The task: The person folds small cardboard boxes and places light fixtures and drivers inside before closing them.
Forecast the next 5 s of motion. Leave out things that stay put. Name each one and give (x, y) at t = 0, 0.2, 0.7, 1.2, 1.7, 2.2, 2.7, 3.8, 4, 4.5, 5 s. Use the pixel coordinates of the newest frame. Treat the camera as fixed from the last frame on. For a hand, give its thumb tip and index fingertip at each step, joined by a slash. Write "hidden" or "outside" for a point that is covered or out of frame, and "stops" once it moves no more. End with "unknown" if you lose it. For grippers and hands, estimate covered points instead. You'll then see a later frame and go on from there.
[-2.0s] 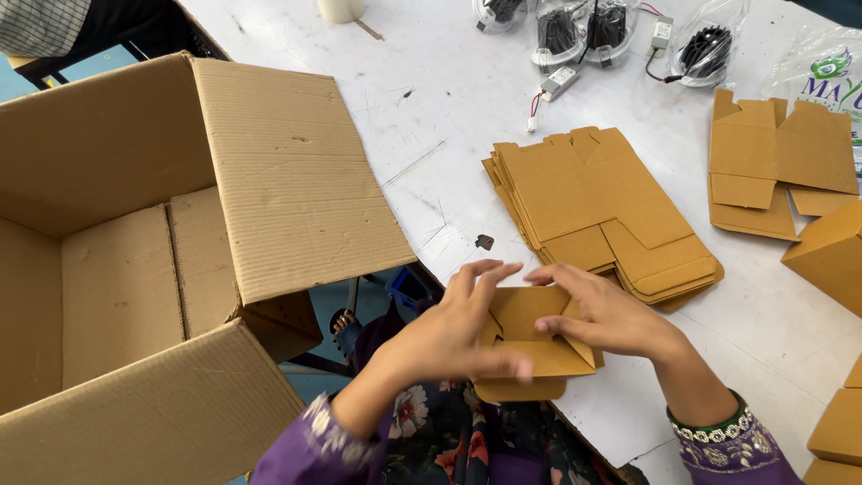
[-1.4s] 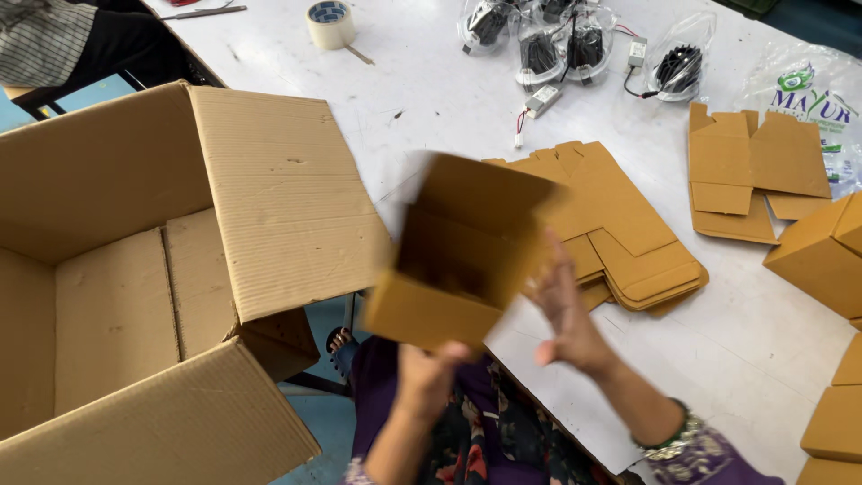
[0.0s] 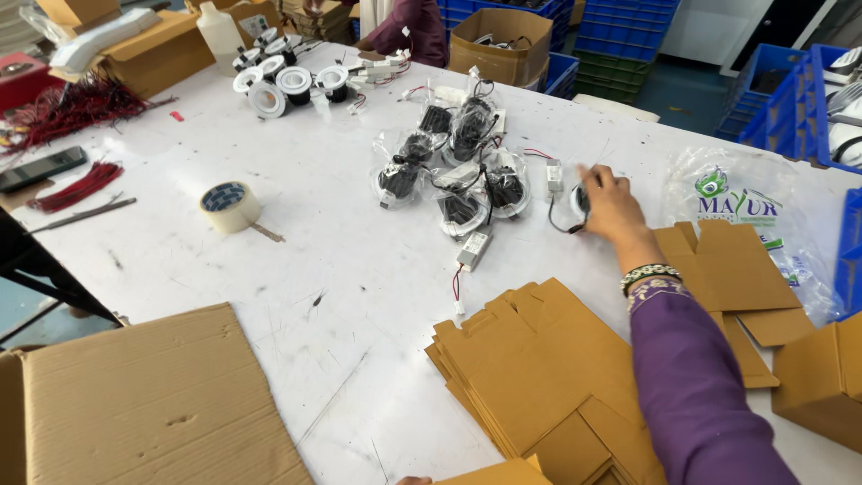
small brown cardboard box: hidden (485, 482) outside outside outside outside outside outside outside outside outside
bagged round light fixture with driver: (593, 202) (582, 204) (734, 235) (732, 450) outside outside outside outside outside outside outside
right hand: (578, 227)/(584, 169) (569, 214)/(568, 197) (744, 221)/(713, 200) (753, 407)/(684, 377) (859, 465)/(751, 423) outside outside outside outside outside outside

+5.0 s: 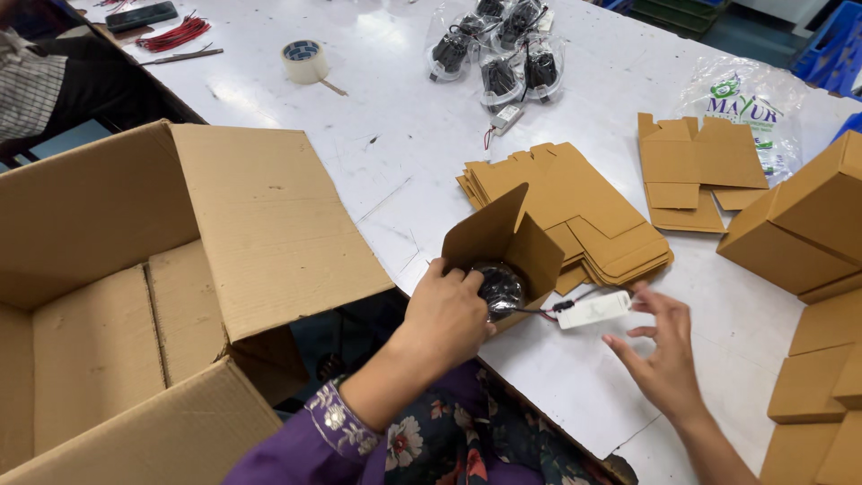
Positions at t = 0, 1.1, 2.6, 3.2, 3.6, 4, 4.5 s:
small brown cardboard box: (502, 269) (489, 273) (479, 276) (467, 271) (475, 270) stops
bagged round light fixture with driver: (497, 290) (494, 291) (483, 291) (480, 285) (482, 290) (485, 291) (476, 288)
left hand: (492, 330)/(465, 319) (493, 315)/(476, 291) (469, 312)/(458, 303) (476, 323)/(480, 304) (485, 340)/(455, 289) (491, 336)/(474, 254) (436, 287)/(430, 250)
right hand: (617, 333)/(647, 290) (500, 255)/(493, 233) (498, 247)/(480, 236) (492, 255)/(477, 247) (514, 231)/(500, 220) (528, 249)/(522, 241) (532, 288)/(516, 279)

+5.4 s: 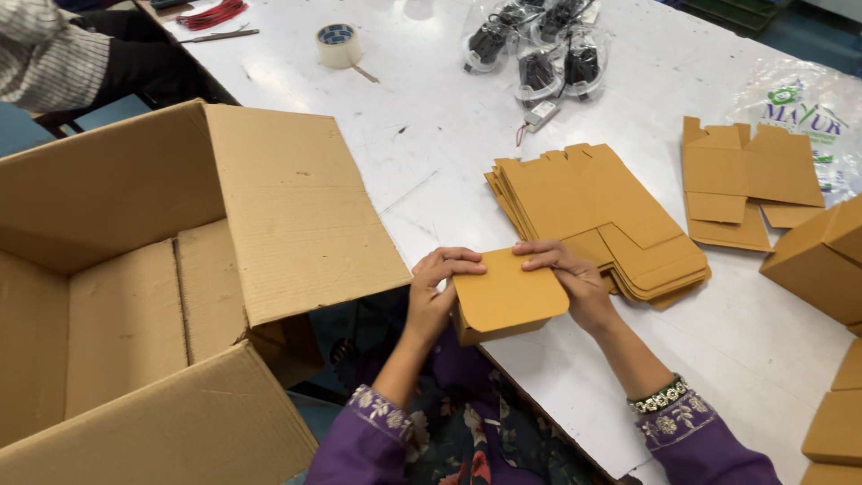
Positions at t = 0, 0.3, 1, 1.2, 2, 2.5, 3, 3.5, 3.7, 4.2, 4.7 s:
left hand: (467, 276)/(482, 268) (484, 339)/(484, 286) (497, 335)/(492, 293) (493, 331)/(497, 301) (491, 359)/(452, 316) (488, 355)/(463, 317) (486, 351)/(466, 333) (488, 350)/(470, 353) (487, 350)/(472, 349) (475, 348)/(474, 335) (485, 356)/(473, 348)
right hand: (544, 270)/(527, 269) (556, 336)/(533, 284) (533, 326)/(531, 298) (532, 323)/(530, 303) (521, 335)/(525, 304) (523, 339)/(523, 306) (522, 340)/(524, 306) (525, 342)/(524, 308) (524, 341)/(525, 308) (525, 340)/(526, 314) (526, 346)/(526, 325)

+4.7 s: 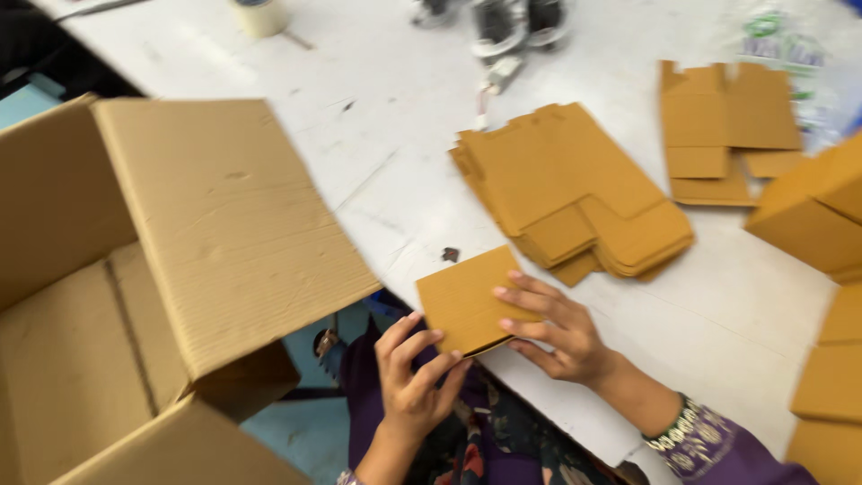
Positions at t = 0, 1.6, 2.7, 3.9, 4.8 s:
small brown cardboard box: (477, 302) outside outside hidden hidden
small brown cardboard box: (574, 183) (574, 183) (574, 183) (521, 258) (534, 277)
left hand: (464, 360)/(451, 356) (417, 360)/(417, 354) (422, 365)/(424, 355) (418, 311)/(401, 280) (439, 331)/(436, 301)
right hand: (506, 344)/(505, 325) outside (538, 184)/(594, 98) (495, 263)/(488, 200) (482, 298)/(477, 241)

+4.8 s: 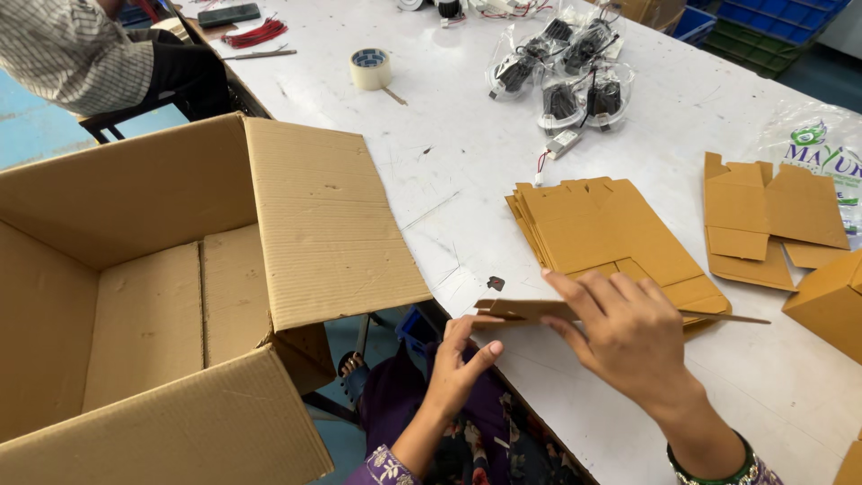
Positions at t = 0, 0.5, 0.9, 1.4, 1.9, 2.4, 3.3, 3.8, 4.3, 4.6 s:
small brown cardboard box: (593, 313) (567, 325) (557, 333) (526, 292) (564, 300) (573, 296) (541, 318) (542, 331) stops
left hand: (499, 347)/(496, 323) (503, 395)/(500, 371) (492, 377)/(493, 367) (525, 335)/(547, 305) (561, 340)/(567, 322) (528, 287)/(523, 226) (462, 285)/(465, 244) (524, 323)/(516, 293) (508, 322)/(525, 298) (503, 318)/(527, 312)
right hand: (545, 319)/(550, 266) (520, 396)/(513, 286) (532, 415)/(503, 305) (531, 368)/(608, 247) (551, 376)/(647, 287) (580, 364)/(670, 264) (559, 386)/(603, 299) (553, 397)/(587, 319) (551, 404)/(558, 341) (555, 401)/(564, 338)

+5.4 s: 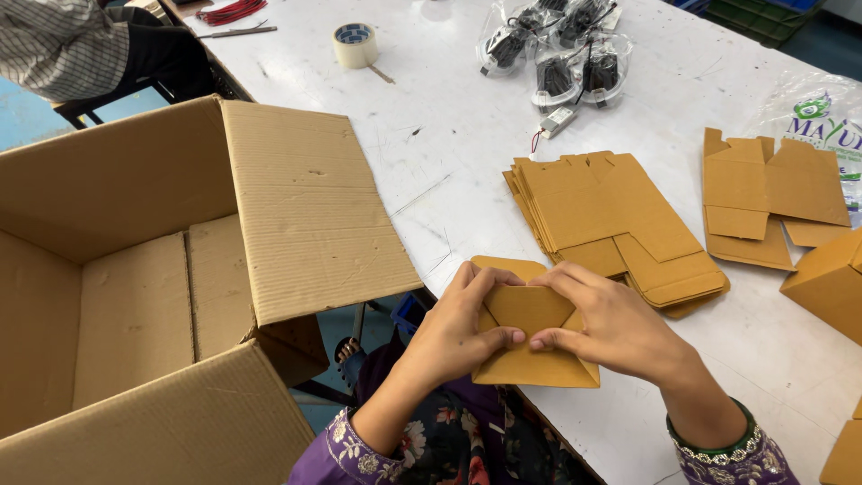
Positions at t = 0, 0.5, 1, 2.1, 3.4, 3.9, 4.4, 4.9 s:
small brown cardboard box: (533, 326) (533, 326) (537, 323) (496, 274) (506, 211) (521, 219) (526, 245) (533, 256)
bagged round light fixture with driver: (555, 79) (555, 79) (555, 79) (555, 79) (564, 115) (811, 82) (542, 258) (526, 285)
left hand: (523, 339)/(517, 284) (521, 329)/(514, 284) (527, 392)/(508, 264) (481, 346)/(419, 239) (512, 263)/(454, 202) (519, 282)/(464, 213) (525, 320)/(480, 238) (524, 324)/(485, 238)
right hand: (524, 346)/(533, 286) (523, 337)/(535, 286) (534, 315)/(545, 285) (513, 344)/(551, 239) (533, 134)/(549, 93) outside/(777, 64) (527, 287)/(545, 247) (554, 310)/(516, 283)

